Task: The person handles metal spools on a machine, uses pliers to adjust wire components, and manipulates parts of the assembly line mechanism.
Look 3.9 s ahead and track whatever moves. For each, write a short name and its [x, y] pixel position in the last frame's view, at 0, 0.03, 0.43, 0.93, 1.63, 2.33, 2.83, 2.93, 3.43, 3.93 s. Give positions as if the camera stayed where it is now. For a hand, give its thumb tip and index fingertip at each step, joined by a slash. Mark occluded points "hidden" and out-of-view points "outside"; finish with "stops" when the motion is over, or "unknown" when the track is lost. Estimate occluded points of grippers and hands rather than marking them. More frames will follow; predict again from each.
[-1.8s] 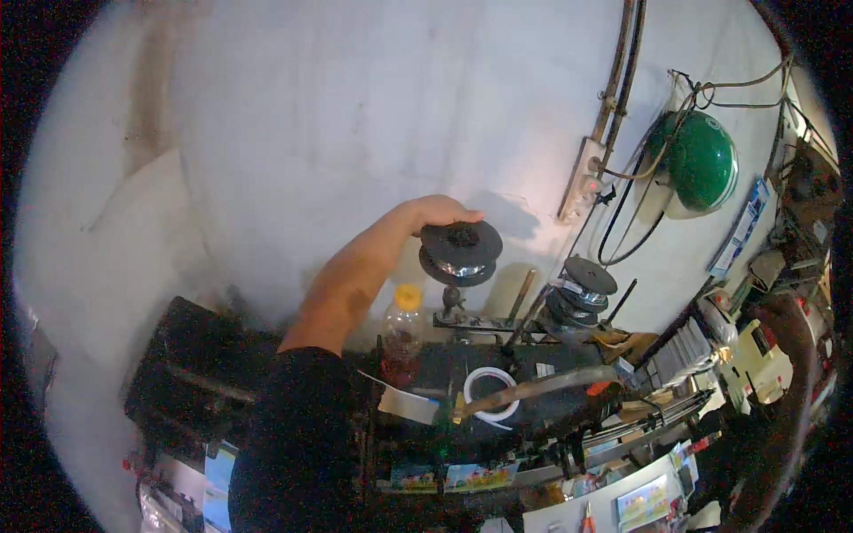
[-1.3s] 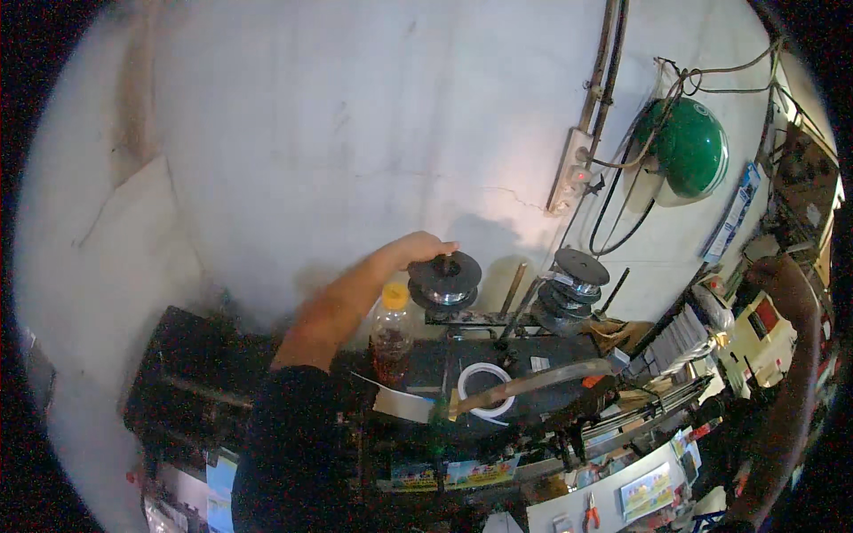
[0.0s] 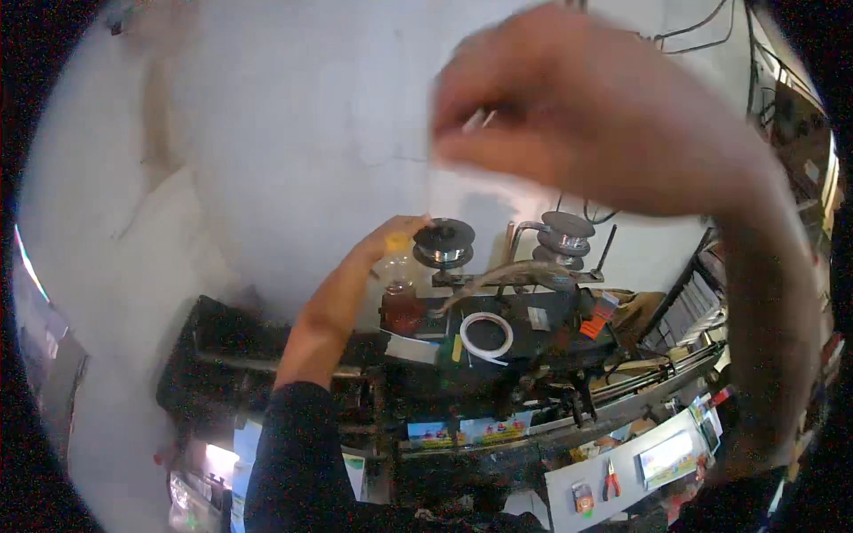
left hand: [432, 217]/[435, 230] [432, 219]/[435, 231] [434, 225]/[431, 230] [439, 218]/[440, 220] [247, 399]/[229, 373] [442, 317]/[425, 280] [459, 315]/[448, 288] [455, 312]/[442, 286] [453, 304]/[447, 279] [447, 301]/[451, 282]
right hand: [475, 149]/[473, 134] [443, 188]/[442, 170] [420, 404]/[420, 393] [487, 377]/[481, 366] [426, 297]/[431, 287] [470, 265]/[469, 258] [506, 256]/[505, 251] [504, 259]/[503, 252] [518, 242]/[503, 233] [543, 272]/[518, 263]

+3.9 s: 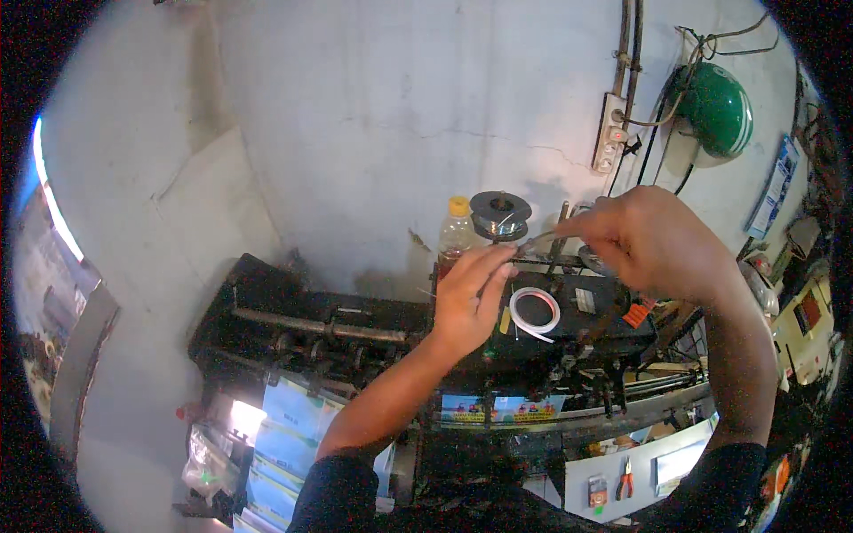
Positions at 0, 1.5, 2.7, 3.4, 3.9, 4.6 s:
left hand: [503, 267]/[509, 248] [502, 273]/[516, 249] [485, 267]/[494, 251] [504, 278]/[488, 240] [496, 262]/[487, 232] [477, 252]/[465, 230]
right hand: [602, 243]/[578, 233] [644, 246]/[620, 230] [656, 289]/[638, 262] [644, 301]/[638, 281] [632, 308]/[622, 287] [603, 312]/[601, 286]

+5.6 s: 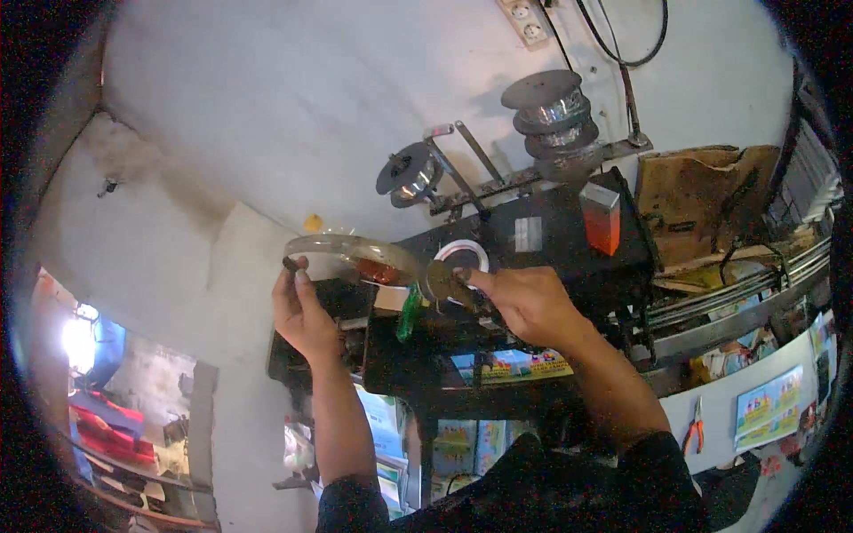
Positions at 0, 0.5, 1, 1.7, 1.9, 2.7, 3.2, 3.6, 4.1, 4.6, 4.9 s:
left hand: [301, 274]/[294, 262] [299, 277]/[291, 264] [319, 275]/[290, 258] [456, 247]/[433, 213] [428, 188]/[401, 159] [428, 196]/[413, 162] [418, 305]/[410, 286] [473, 363]/[471, 350] [494, 377]/[497, 365] [499, 332]/[496, 323] [506, 325]/[509, 322]
right hand: [494, 301]/[461, 272] [509, 314]/[484, 287] [509, 317]/[491, 292] [517, 309]/[494, 289] [510, 317]/[495, 294] [512, 312]/[507, 297] [515, 316]/[515, 305] [500, 310]/[498, 300] [499, 317]/[501, 312] [503, 311]/[510, 304] [508, 313]/[512, 306]

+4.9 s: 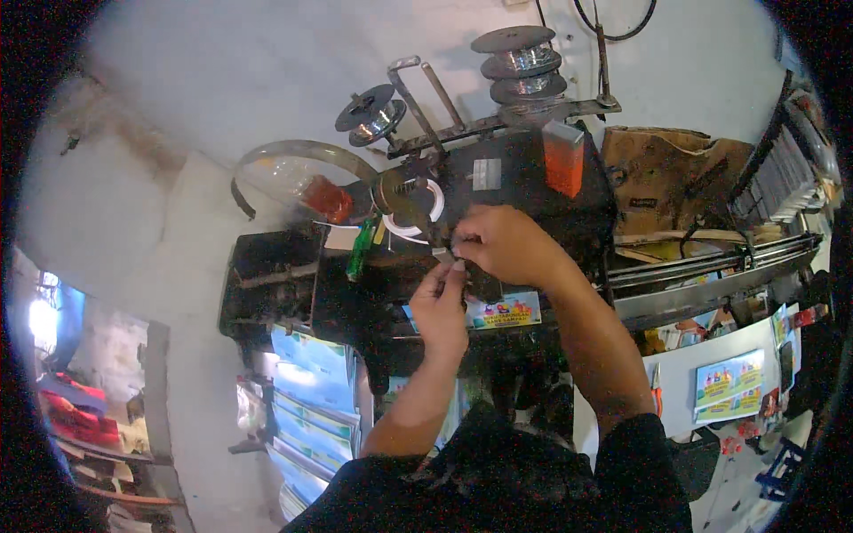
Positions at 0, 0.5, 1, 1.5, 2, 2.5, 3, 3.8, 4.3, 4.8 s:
orange-handled pliers: [657, 392] [657, 392] [657, 392] [657, 392] [657, 392] [657, 392] [657, 392] [658, 390] [617, 381] [472, 313]
left hand: [459, 265]/[462, 264] [453, 266]/[456, 265] [449, 270]/[449, 265] [459, 266]/[456, 259] [468, 278]/[466, 277] [426, 275]/[425, 263] [353, 332]/[353, 322] [409, 375]/[392, 358] [479, 452]/[477, 445] [451, 464]/[448, 456]
right hand: [461, 250]/[465, 244] [458, 246]/[460, 235] [451, 250]/[454, 236] [461, 256]/[463, 245] [478, 261]/[482, 253] [445, 266]/[455, 256] [461, 251]/[479, 247] [645, 403]/[665, 396] [617, 394]/[612, 384] [492, 322]/[475, 324]

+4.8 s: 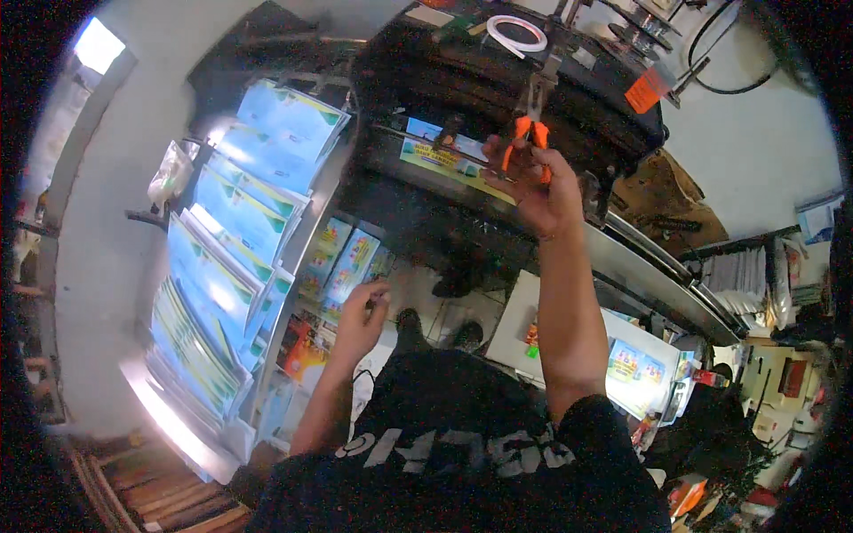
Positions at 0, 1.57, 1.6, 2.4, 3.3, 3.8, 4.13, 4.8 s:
orange-handled pliers: [530, 128] [534, 120] [533, 120] [540, 135] [537, 149] [576, 175] [572, 130] [574, 131]
left hand: [386, 299]/[386, 288] [379, 302]/[379, 292] [379, 301]/[379, 292] [382, 305]/[379, 293] [385, 305]/[383, 291] [396, 296]/[396, 285] [444, 251]/[440, 239] [483, 255]/[481, 245]
right hand: [539, 148]/[519, 142] [551, 132]/[518, 129] [550, 131]/[516, 127] [554, 142]/[535, 138] [550, 159]/[528, 157] [580, 190]/[566, 198] [566, 151]/[583, 146] [570, 150]/[583, 138]

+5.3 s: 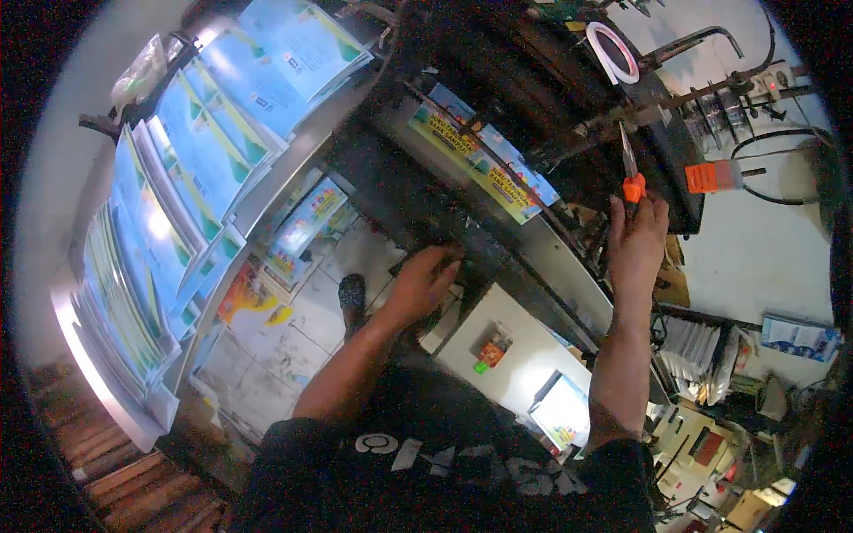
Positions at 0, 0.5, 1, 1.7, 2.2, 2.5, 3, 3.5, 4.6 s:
left hand: [455, 267]/[454, 255] [447, 263]/[445, 252] [441, 264]/[442, 253] [440, 268]/[437, 258] [443, 268]/[441, 256] [564, 241]/[561, 200] [605, 185]/[588, 127] [603, 194]/[586, 140] [605, 204]/[586, 149]
right hand: [620, 200]/[644, 193] [618, 203]/[642, 193] [622, 207]/[646, 195] [609, 197]/[634, 186] [608, 201]/[632, 194] [614, 204]/[637, 196] [613, 212]/[625, 193] [611, 216]/[633, 189] [615, 210]/[633, 199]

